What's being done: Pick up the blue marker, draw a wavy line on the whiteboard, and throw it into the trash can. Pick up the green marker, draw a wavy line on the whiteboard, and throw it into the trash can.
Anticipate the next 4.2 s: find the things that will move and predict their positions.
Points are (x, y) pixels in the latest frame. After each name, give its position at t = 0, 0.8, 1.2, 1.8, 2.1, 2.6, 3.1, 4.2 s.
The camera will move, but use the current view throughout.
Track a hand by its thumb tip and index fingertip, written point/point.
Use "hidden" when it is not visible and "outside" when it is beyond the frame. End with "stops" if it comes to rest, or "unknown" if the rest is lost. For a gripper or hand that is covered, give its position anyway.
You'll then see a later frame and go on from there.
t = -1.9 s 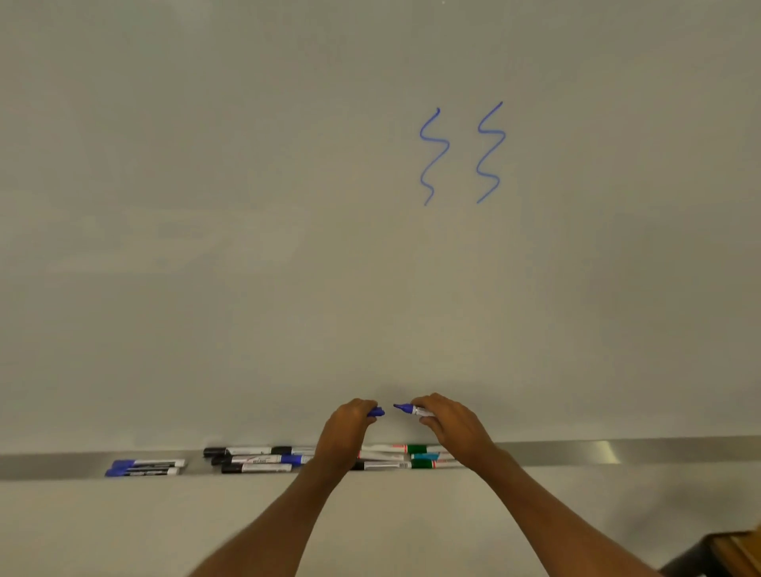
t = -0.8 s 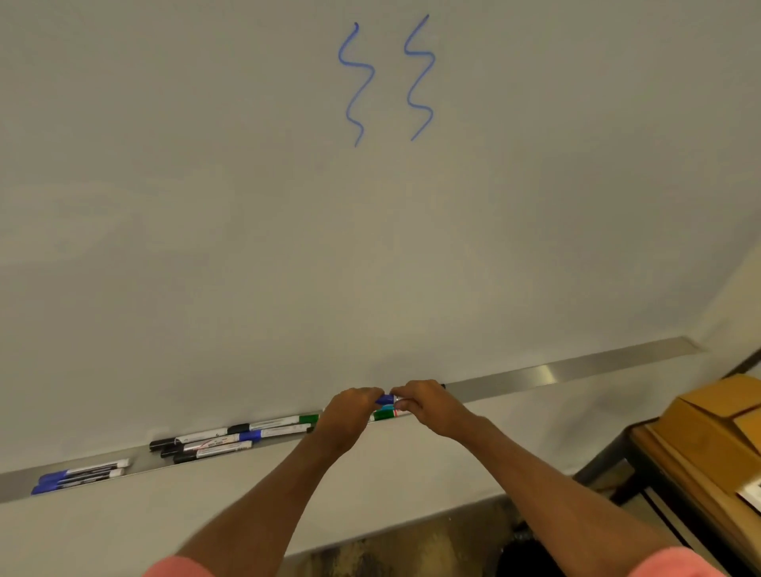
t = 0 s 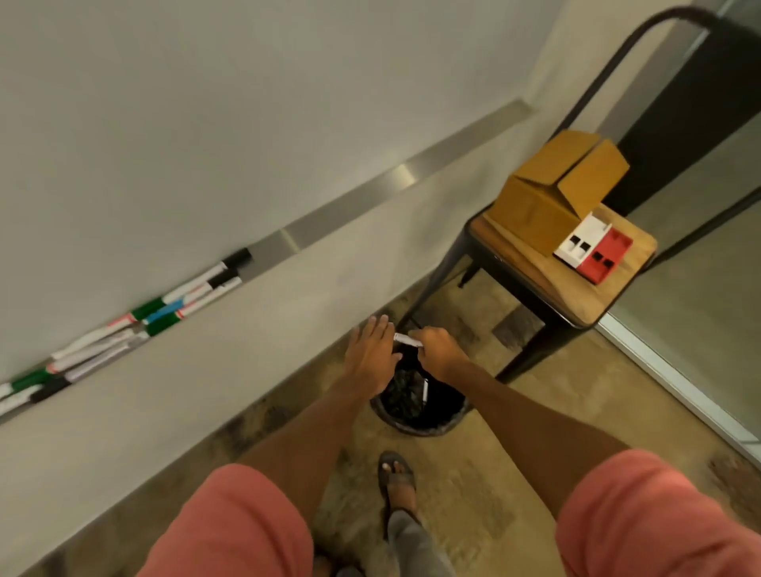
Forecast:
blue marker: (408, 340) (425, 379) (417, 391) (398, 422) (383, 446) hidden hidden hidden
blue marker cap: (357, 337) (422, 366) hidden hidden hidden hidden hidden hidden
green marker: (203, 301) (203, 301) (203, 301) (203, 301) (203, 301) (203, 301) (203, 301) (144, 261)
green marker cap: (162, 324) (162, 324) (162, 324) (162, 324) (162, 324) hidden hidden (119, 277)
left hand: (398, 349)/(389, 317) (412, 382)/(404, 361) (399, 373)/(390, 351) (326, 325)/(318, 294) (253, 320)/(230, 280) (165, 320)/(135, 286) (173, 322)/(154, 289) (107, 292)/(106, 273)
right hand: (420, 348)/(411, 337) (426, 392)/(429, 376) (415, 375)/(418, 353) (324, 329)/(334, 294) (252, 314)/(260, 268) (204, 295)/(199, 266) (224, 283)/(211, 274) (110, 274)/(89, 266)

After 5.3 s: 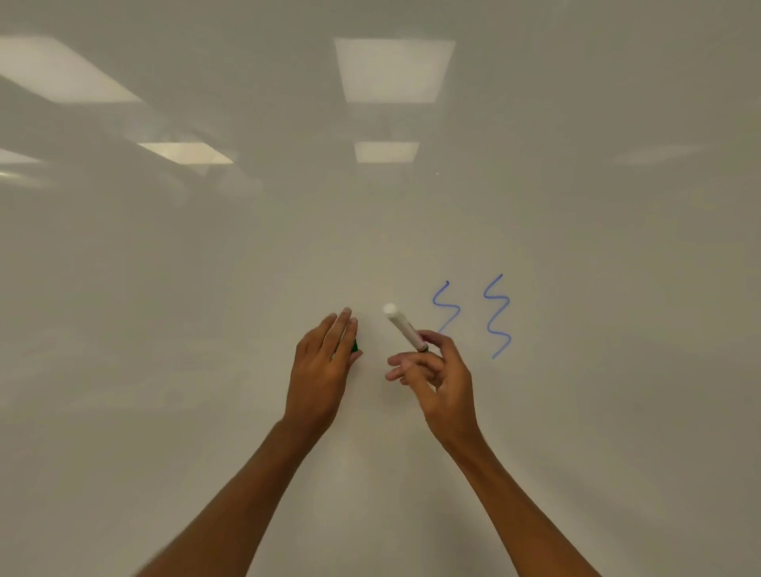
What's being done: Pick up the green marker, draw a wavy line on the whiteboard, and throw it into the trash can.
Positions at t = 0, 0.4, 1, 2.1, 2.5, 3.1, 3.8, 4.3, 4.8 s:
green marker: (407, 330) (406, 339) (400, 392) outside outside outside outside outside hidden
green marker cap: (354, 346) (343, 327) (343, 329) (388, 569) outside outside outside outside hidden
left hand: (353, 349)/(347, 318) (342, 326)/(337, 294) (344, 325)/(338, 296) outside/(391, 552) outside/(416, 576) outside outside outside outside
right hand: (402, 358)/(409, 341) (386, 311)/(396, 305) (394, 368)/(402, 372) outside/(437, 571) outside outside outside outside outside

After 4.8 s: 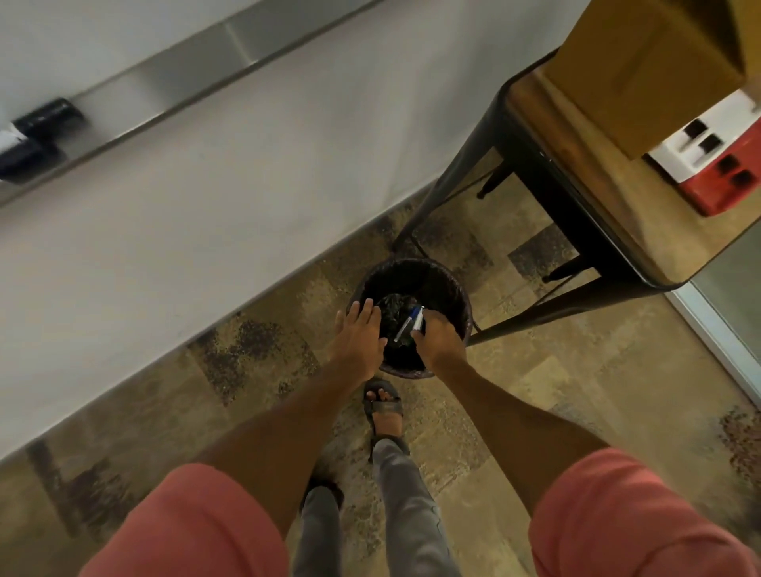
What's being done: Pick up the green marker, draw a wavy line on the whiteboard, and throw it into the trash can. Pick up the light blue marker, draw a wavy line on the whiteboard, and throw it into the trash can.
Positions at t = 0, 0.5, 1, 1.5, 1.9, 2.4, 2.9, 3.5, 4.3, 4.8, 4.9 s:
black cap of light blue marker: (26, 161) (26, 161) (26, 161) hidden hidden hidden outside outside hidden hidden hidden
left hand: (383, 331)/(374, 298) (302, 294)/(288, 251) outside outside outside outside outside outside unknown
right hand: (413, 329)/(425, 308) (306, 308)/(331, 259) outside/(51, 184) outside outside (2, 191)/outside outside outside unknown

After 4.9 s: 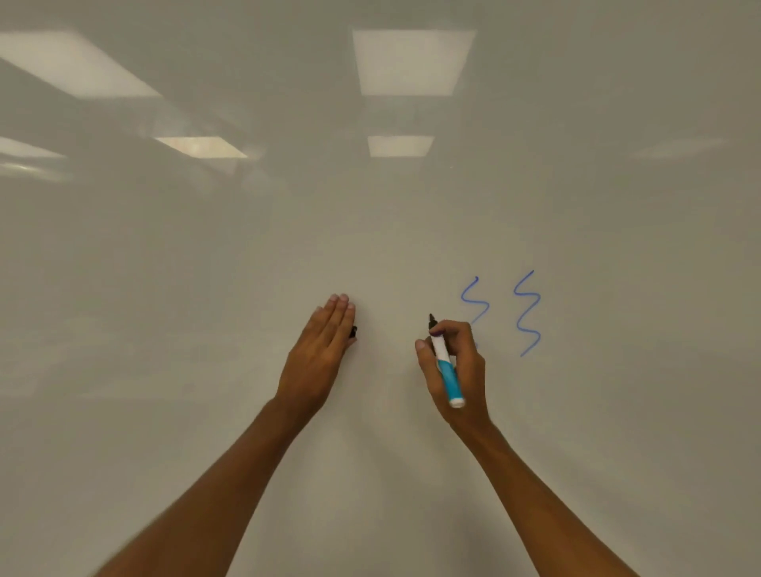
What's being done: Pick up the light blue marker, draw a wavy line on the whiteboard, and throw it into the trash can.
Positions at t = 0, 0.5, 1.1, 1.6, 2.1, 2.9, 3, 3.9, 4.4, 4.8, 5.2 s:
light blue marker: (446, 364) (422, 327) (428, 396) (425, 452) (444, 569) outside outside outside outside outside outside
black cap of light blue marker: (353, 332) (350, 323) (350, 324) (377, 424) (393, 564) outside outside outside hidden hidden hidden
left hand: (348, 335)/(345, 305) (350, 323)/(343, 290) (350, 323)/(344, 294) (375, 424)/(376, 396) (397, 572)/(399, 551) outside outside outside outside outside outside
right hand: (418, 343)/(431, 333) (401, 307)/(414, 306) (411, 375)/(418, 377) (426, 454)/(412, 428) outside/(433, 555) outside outside outside outside outside outside

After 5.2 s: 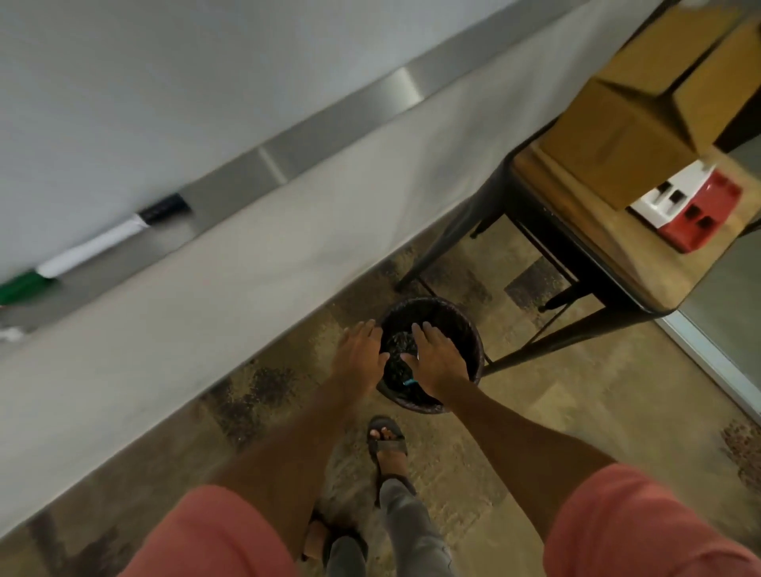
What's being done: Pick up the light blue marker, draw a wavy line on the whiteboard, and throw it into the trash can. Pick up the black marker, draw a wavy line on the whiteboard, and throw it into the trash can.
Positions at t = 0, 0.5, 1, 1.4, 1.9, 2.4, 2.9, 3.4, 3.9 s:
black marker with white barrel: (95, 246) (95, 246) (95, 246) (95, 246) (88, 260) (52, 254) outside outside outside
black marker cap with clip: (164, 211) (164, 211) (164, 211) (164, 211) (183, 205) (70, 245) outside outside outside
left hand: (387, 347)/(377, 318) (316, 335)/(296, 290) outside/(17, 273) outside outside/(34, 299) outside outside outside outside
right hand: (404, 350)/(417, 320) (314, 341)/(325, 292) (53, 341)/(141, 298) (88, 338)/(42, 275) (104, 267)/(59, 237) (44, 252)/(29, 243) outside outside outside

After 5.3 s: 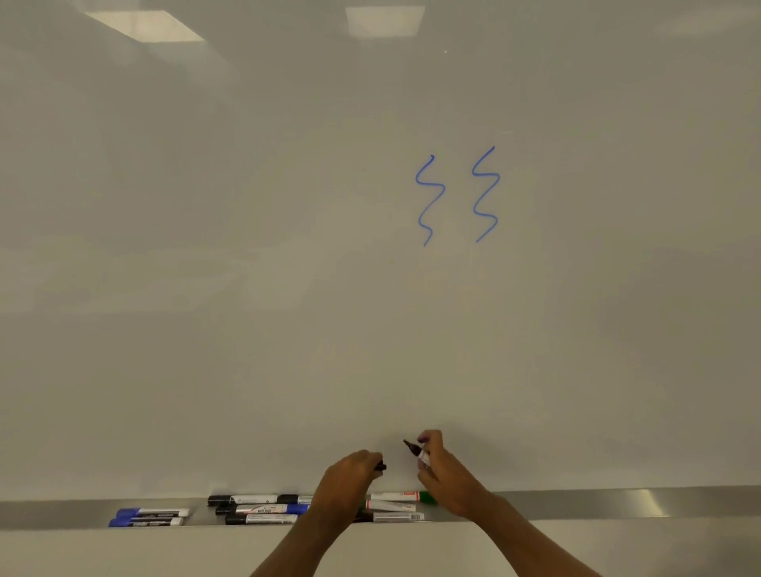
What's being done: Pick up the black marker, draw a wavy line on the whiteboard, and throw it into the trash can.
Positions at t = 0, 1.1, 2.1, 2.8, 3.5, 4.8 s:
black marker with white barrel: (424, 457) (375, 225) (366, 294) (386, 375) (399, 470) (422, 525)
black marker cap with clip: (380, 466) (297, 214) (298, 214) (333, 348) (353, 473) (399, 517)
left hand: (380, 475)/(382, 456) (297, 221)/(287, 188) (301, 220)/(288, 189) (339, 363)/(337, 342) (359, 474)/(359, 463) (406, 515)/(405, 508)
right hand: (416, 459)/(412, 439) (361, 208)/(374, 202) (368, 277)/(369, 280) (390, 381)/(369, 348) (406, 471)/(390, 456) (430, 529)/(419, 510)

